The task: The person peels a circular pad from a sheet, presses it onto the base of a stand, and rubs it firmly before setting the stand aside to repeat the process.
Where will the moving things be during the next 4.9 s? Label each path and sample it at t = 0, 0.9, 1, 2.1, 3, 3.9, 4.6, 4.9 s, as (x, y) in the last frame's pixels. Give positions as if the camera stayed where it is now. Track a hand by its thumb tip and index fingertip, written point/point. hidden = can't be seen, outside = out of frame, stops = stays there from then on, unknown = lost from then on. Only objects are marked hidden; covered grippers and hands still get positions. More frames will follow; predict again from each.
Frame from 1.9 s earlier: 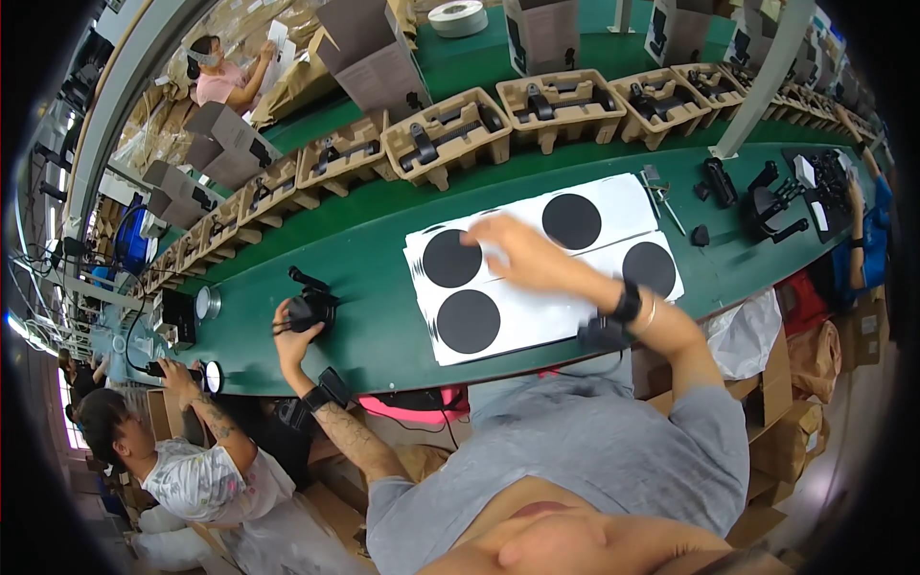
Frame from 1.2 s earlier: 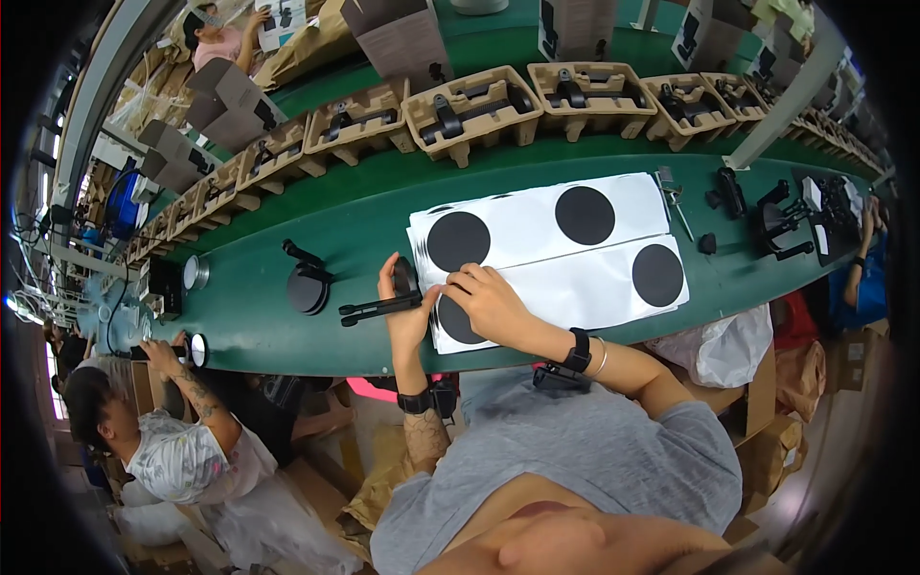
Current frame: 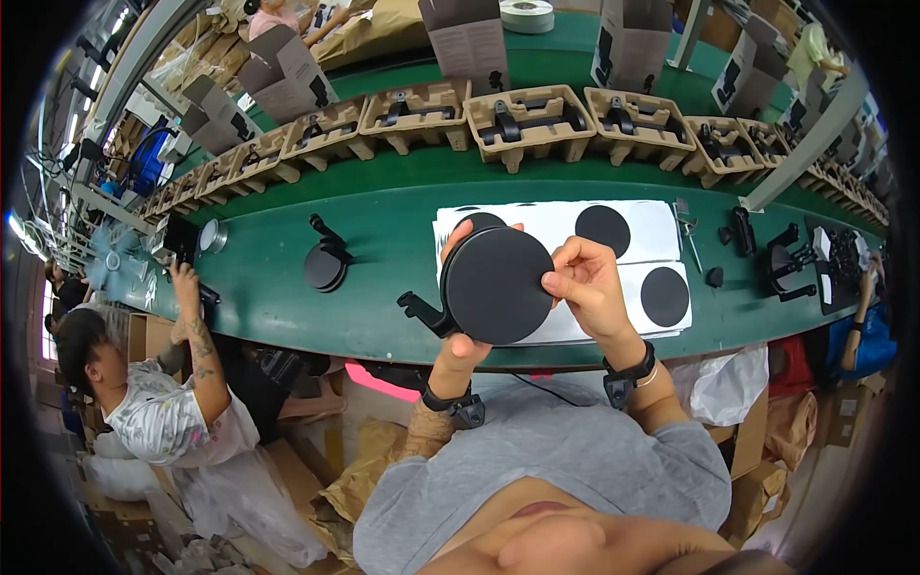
black stand with round base: (471, 289) (448, 276) (444, 276) (446, 89) (431, 115) hidden hidden hidden
black stand with round base: hidden hidden hidden hidden hidden (263, 269) (366, 312) (365, 305)
black circular pad: (499, 285) (460, 270) (454, 271) hidden hidden hidden hidden hidden
black circular pad: (664, 296) (664, 296) (664, 296) (664, 296) (664, 296) (664, 296) (563, 318) (617, 321)
left hand: (451, 356)/(462, 220) (467, 302)/(439, 212) (457, 299)/(431, 211) (444, 286)/(456, 264) (282, 283)/(265, 272) (265, 295)/(249, 274) (364, 352)/(358, 281) (370, 337)/(363, 270)
right hand: (542, 281)/(554, 274) (515, 251)/(537, 254) (522, 246)/(544, 243) (454, 75)/(459, 72) (442, 156)/(463, 123) (543, 349)/(528, 335) (567, 312)/(548, 294) (620, 317)/(624, 310)

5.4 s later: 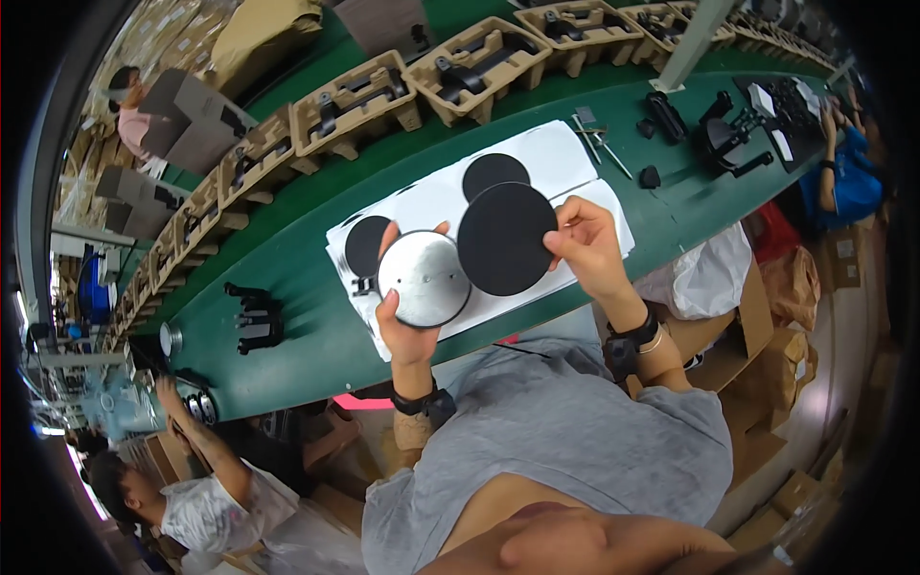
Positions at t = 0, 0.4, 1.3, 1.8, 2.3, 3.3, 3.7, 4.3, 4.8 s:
black stand with round base: (423, 279) (429, 276) (406, 294) (368, 291) (287, 167) (380, 81) hidden hidden hidden
black stand with round base: hidden hidden hidden hidden hidden (249, 323) (235, 333) (185, 381) (302, 333)
black circular pad: (507, 239) (442, 279) (396, 300) (341, 304) (274, 178) hidden hidden hidden hidden
white backing sheet: (510, 295) (510, 295) (510, 295) (510, 295) (510, 295) (510, 295) (454, 287) (668, 293) hidden
left hand: (394, 294)/(394, 226) (366, 292)/(423, 199) (430, 323)/(403, 221) (365, 305)/(354, 231) (317, 328)/(328, 250) (267, 348)/(237, 305) (252, 355)/(230, 331) (212, 366)/(189, 354) (280, 366)/(293, 288)
right hand: (548, 239)/(560, 231) (504, 265)/(516, 256) (470, 263)/(490, 263) (438, 306)/(418, 294) (303, 160)/(304, 134) (346, 190)/(352, 131) (555, 273)/(567, 258) (682, 277)/(689, 282) (546, 238)/(518, 221)

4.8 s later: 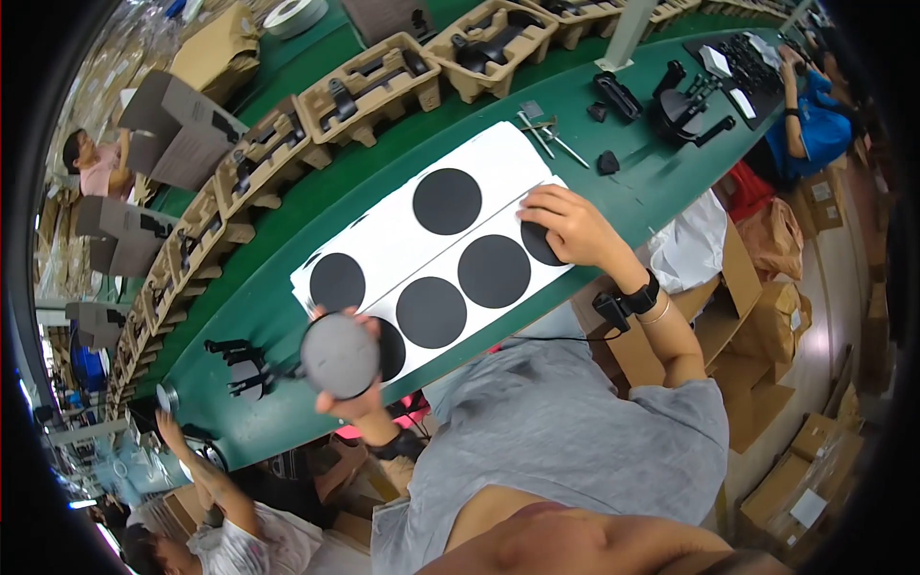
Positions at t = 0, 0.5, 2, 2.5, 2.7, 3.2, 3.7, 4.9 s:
black stand with round base: (338, 355) (385, 319) (381, 316) (365, 332) (361, 336) (327, 342) (206, 176) (207, 201)
black circular pad: (543, 237) (530, 238) (254, 459) (236, 471) (236, 461) (228, 441) (180, 206) hidden
left hand: (323, 394)/(317, 309) (346, 342)/(373, 274) (298, 373)/(341, 255) (333, 386)/(324, 269) (334, 390)/(320, 276) (281, 397)/(261, 310) (312, 372)/(317, 330) (323, 320)/(264, 287)
right hand: (565, 222)/(539, 210) (576, 211)/(561, 200) (431, 309)/(445, 298) (410, 327)/(426, 316) (398, 326)/(419, 316) (374, 378)/(342, 379) (205, 170)/(201, 146) (297, 285)/(286, 281)

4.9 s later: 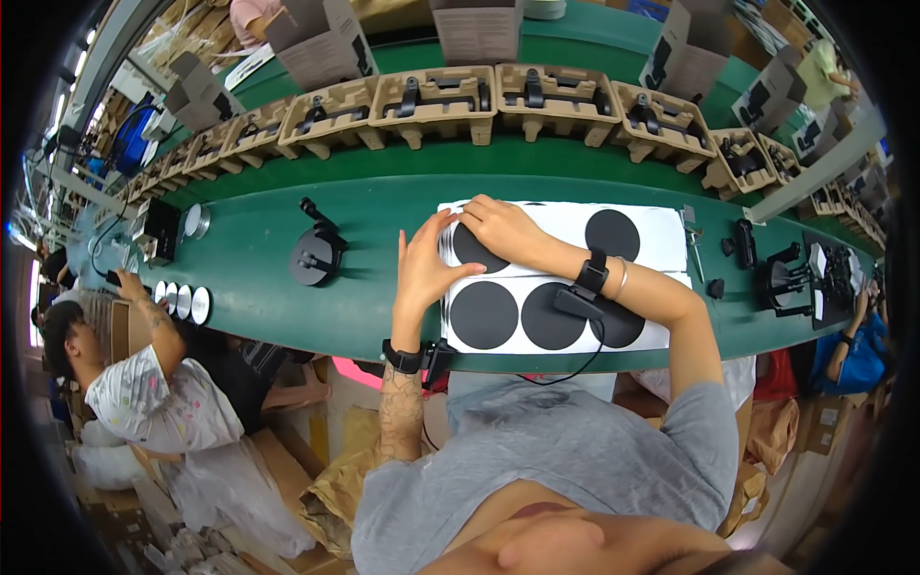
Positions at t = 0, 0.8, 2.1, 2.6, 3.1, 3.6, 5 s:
black stand with round base: (315, 254) (315, 254) (282, 268) (424, 300) (446, 305) (432, 314) (381, 85)
black circular pad: (479, 244) (491, 239) (566, 291) (454, 314) (468, 308) (439, 318) (375, 87)
left hand: (482, 273)/(442, 208) (490, 264)/(451, 193) (292, 289)/(263, 259) (355, 300)/(419, 238) (366, 316)/(451, 230) (398, 338)/(428, 233) (383, 283)/(400, 249)
right hand: (476, 229)/(467, 219) (486, 220)/(481, 208) (606, 300)/(614, 300) (504, 319)/(515, 312) (517, 312)/(528, 309) (489, 318)/(501, 315) (376, 82)/(384, 68)

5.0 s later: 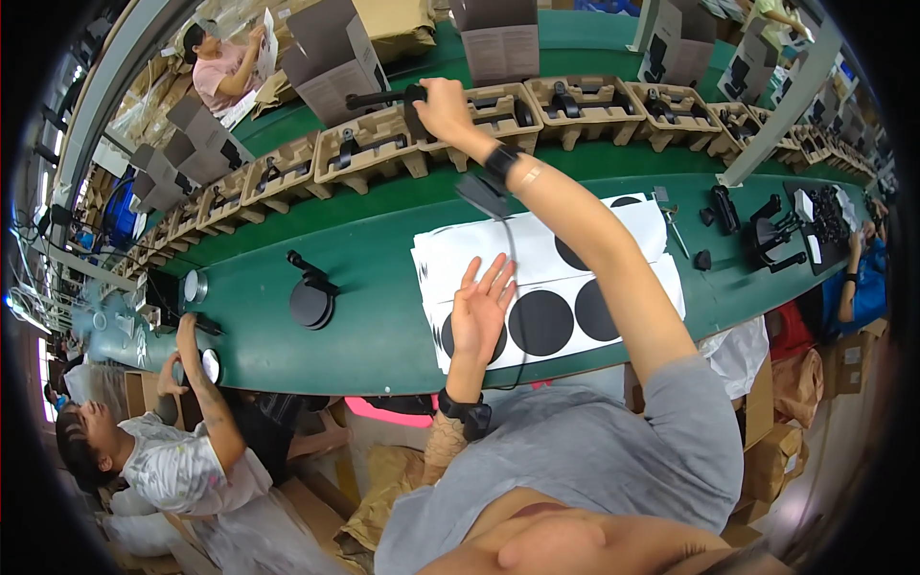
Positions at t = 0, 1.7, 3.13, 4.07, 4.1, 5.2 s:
black circular pad: (599, 309) (599, 309) (562, 323) (607, 287) (619, 280) (625, 250)
white backing sheet: (532, 244) (749, 302) hidden hidden hidden hidden
left hand: (477, 286)/(480, 255) (391, 301)/(421, 289) (530, 357)/(531, 313) (517, 358)/(525, 296) (520, 358)/(527, 297) (273, 369)/(232, 339)
right hand: (418, 107)/(421, 94) (761, 384)/(761, 385) (558, 280)/(546, 269) (585, 267)/(580, 270) (602, 256)/(599, 261) (634, 248)/(634, 223)

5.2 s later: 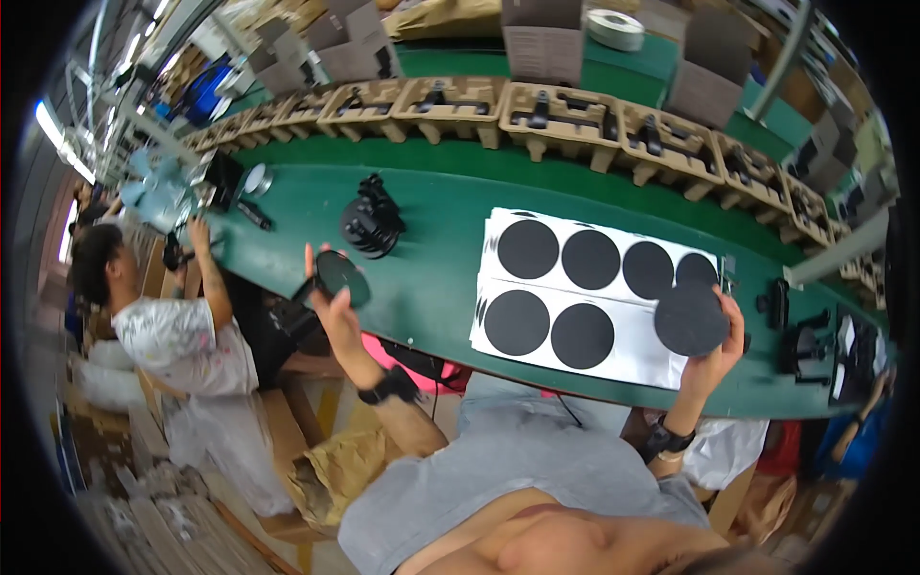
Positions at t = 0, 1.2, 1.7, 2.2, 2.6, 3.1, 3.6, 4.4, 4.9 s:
black stand with round base: (338, 280) (687, 315) (676, 336) (665, 333) (700, 227) (637, 109) (661, 122) (689, 154) (689, 154)
black circular pad: (690, 319) (629, 311) (627, 324) (602, 306) (588, 165) hidden hidden hidden hidden
left hand: (345, 285)/(313, 240) (619, 321)/(642, 246) (642, 362)/(645, 277) (580, 312)/(599, 266) (571, 287)/(601, 265) (610, 319)/(606, 301) (651, 332)/(643, 314) (694, 299)/(707, 249) (703, 343)/(751, 310)
right hand: (711, 322)/(719, 302) (671, 325)/(675, 325) (653, 324)/(670, 337) (636, 338)/(634, 325) (615, 178)/(619, 148) (608, 89)/(607, 83) (619, 114)/(617, 110) (636, 129)/(649, 127) (600, 218)/(600, 201)

